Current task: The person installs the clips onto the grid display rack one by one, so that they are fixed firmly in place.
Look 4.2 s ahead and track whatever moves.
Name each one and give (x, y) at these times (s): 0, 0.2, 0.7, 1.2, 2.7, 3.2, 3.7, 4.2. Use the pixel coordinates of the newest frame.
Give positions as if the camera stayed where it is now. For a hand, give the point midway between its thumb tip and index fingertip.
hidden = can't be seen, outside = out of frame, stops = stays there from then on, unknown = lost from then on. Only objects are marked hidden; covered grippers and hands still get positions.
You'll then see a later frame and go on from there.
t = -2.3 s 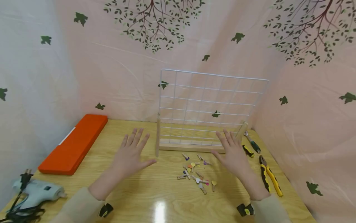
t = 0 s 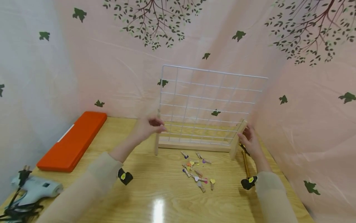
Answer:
white heart wooden clip: (166, 131) (157, 109) stops
blue heart wooden clip: (185, 155) (185, 155) (185, 155) (185, 155) (176, 154) (167, 122) (154, 95) (158, 97)
left hand: (165, 127) (155, 107) (157, 104) (164, 114) (179, 157) (167, 119) (151, 92) (156, 94)

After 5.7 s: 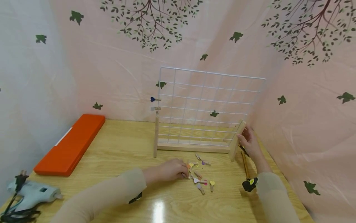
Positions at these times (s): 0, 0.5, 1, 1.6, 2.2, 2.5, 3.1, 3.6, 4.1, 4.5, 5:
blue heart wooden clip: (186, 175) (180, 162) (164, 111) (157, 86) stops
yellow heart wooden clip: (185, 169) (185, 169) (185, 169) (185, 169) (185, 169) (185, 169) (187, 171) (179, 144) (155, 83) (155, 75) (156, 75)
left hand: (187, 178) (181, 161) (163, 109) (155, 85) (167, 108) (182, 143) (189, 169) (182, 145) (151, 82) (149, 73) (158, 80)

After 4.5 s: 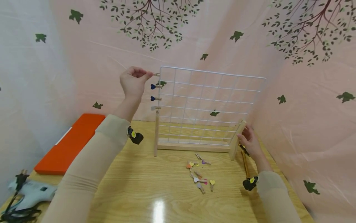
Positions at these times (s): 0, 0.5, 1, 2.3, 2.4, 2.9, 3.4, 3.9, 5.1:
orange heart wooden clip: (188, 166) (188, 166) (188, 166) (174, 141) (172, 135) (167, 80) (170, 63) hidden (171, 63)
left hand: (150, 72) (159, 80) (188, 148) (177, 142) (175, 137) (169, 74) (173, 55) (178, 65) (193, 165)

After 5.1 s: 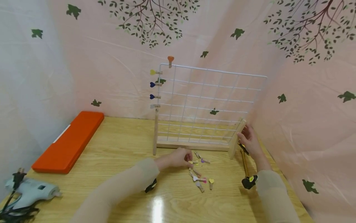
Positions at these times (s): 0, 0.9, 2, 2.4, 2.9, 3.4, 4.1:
yellow heart wooden clip: (190, 164) (184, 142) (184, 65) stops
left hand: (193, 164) (188, 141) (189, 58) (181, 58) (156, 88) (159, 121) (159, 124)

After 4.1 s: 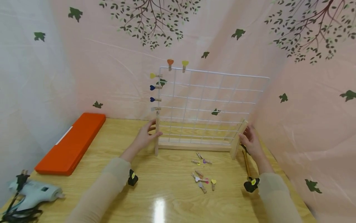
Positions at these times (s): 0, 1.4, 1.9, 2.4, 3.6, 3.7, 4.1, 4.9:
yellow heart wooden clip: (196, 162) (196, 162) (196, 165) (195, 164) (202, 66) stops
right hand: (242, 128) (198, 163) (196, 164) (194, 165) (203, 61) (201, 63) (200, 63) (199, 148)

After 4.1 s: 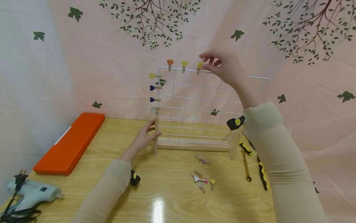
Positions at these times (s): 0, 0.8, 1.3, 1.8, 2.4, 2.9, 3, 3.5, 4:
white heart wooden clip: (199, 159) (199, 159) (198, 158) (202, 152) (220, 88) (218, 65) (217, 66) (217, 70) (217, 70)
right hand: (200, 63) (199, 148) (198, 158) (199, 152) (219, 85) (218, 59) (217, 60) (218, 65) (208, 130)

